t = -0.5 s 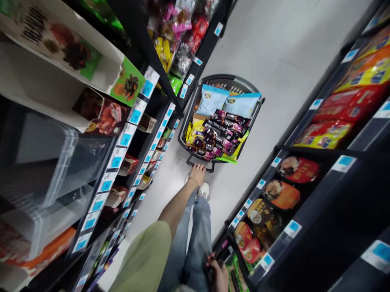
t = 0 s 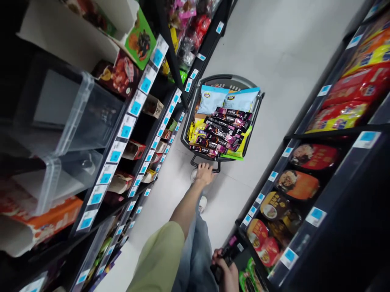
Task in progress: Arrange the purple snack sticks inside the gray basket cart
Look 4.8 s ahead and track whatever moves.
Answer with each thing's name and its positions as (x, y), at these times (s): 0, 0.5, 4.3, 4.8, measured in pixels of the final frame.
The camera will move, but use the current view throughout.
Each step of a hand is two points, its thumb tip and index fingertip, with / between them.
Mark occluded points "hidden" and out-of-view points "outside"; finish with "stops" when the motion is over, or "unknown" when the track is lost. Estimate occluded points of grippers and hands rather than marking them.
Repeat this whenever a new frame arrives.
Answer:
gray basket cart: (222, 121) (210, 160) (167, 247) (165, 258)
purple and black snack stick: (226, 259) (220, 283) hidden hidden
left hand: (217, 172)/(211, 169) (203, 208)/(199, 204) (169, 256)/(167, 258) unknown
right hand: (216, 255)/(218, 254) (208, 280)/(212, 274) unknown

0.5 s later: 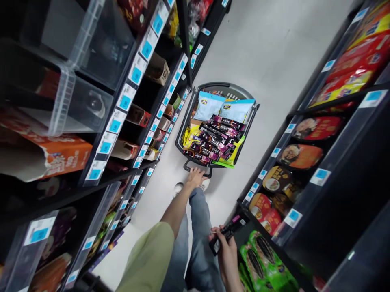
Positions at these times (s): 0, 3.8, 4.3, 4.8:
gray basket cart: (216, 127) (172, 215) (170, 225) (168, 236)
purple and black snack stick: (228, 233) hidden hidden (162, 251)
left hand: (208, 177)/(204, 175) (172, 231)/(170, 232) unknown

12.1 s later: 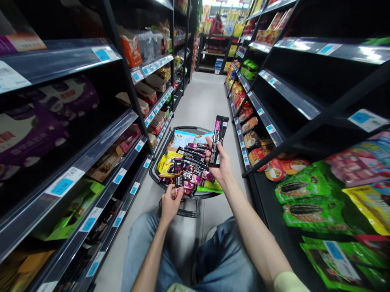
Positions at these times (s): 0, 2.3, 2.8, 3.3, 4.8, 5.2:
purple and black snack stick: (218, 141) outside hidden hidden hidden hidden
right hand: (216, 141)/(210, 141) (5, 28)/(85, 39) unknown

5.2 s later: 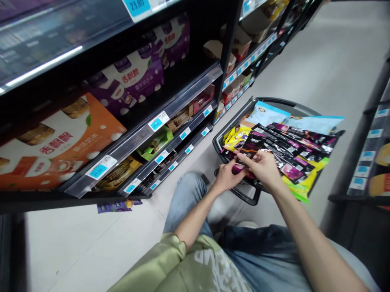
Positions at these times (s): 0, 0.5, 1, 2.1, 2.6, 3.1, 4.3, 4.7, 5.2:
purple and black snack stick: (245, 156) (245, 151) (246, 150) (245, 152) (244, 151) (248, 154) (249, 147) (251, 149) (251, 151)
left hand: (247, 169)/(243, 163) (244, 171)/(240, 171) (246, 169)/(241, 166) (245, 168)/(243, 166) (245, 168)/(242, 164) (245, 167)/(238, 160) (244, 163)/(240, 164) (244, 163)/(240, 160) (231, 156)/(224, 149)
right hand: (237, 154)/(237, 151) (231, 159)/(240, 155) (233, 157)/(238, 151) (249, 145)/(249, 156) (235, 156)/(235, 153) (242, 151)/(247, 149) (240, 156)/(244, 153) (242, 153)/(248, 147) (244, 157)/(251, 151)

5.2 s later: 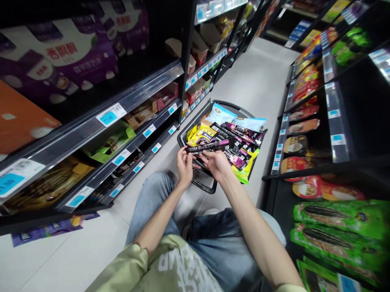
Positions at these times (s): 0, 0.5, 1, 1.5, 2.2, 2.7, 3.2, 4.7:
left hand: (191, 153)/(186, 147) (191, 153)/(187, 151) (192, 154)/(189, 153) (192, 153)/(189, 152) (193, 154)/(190, 153) (194, 154)/(191, 155) (196, 156)/(193, 156) (201, 160)/(199, 152)
right hand: (202, 152)/(207, 147) (202, 150)/(206, 148) (203, 154)/(206, 143) (204, 154)/(207, 143) (201, 152)/(208, 144) (203, 153)/(209, 144) (206, 154)/(210, 144) (209, 143)/(215, 145)

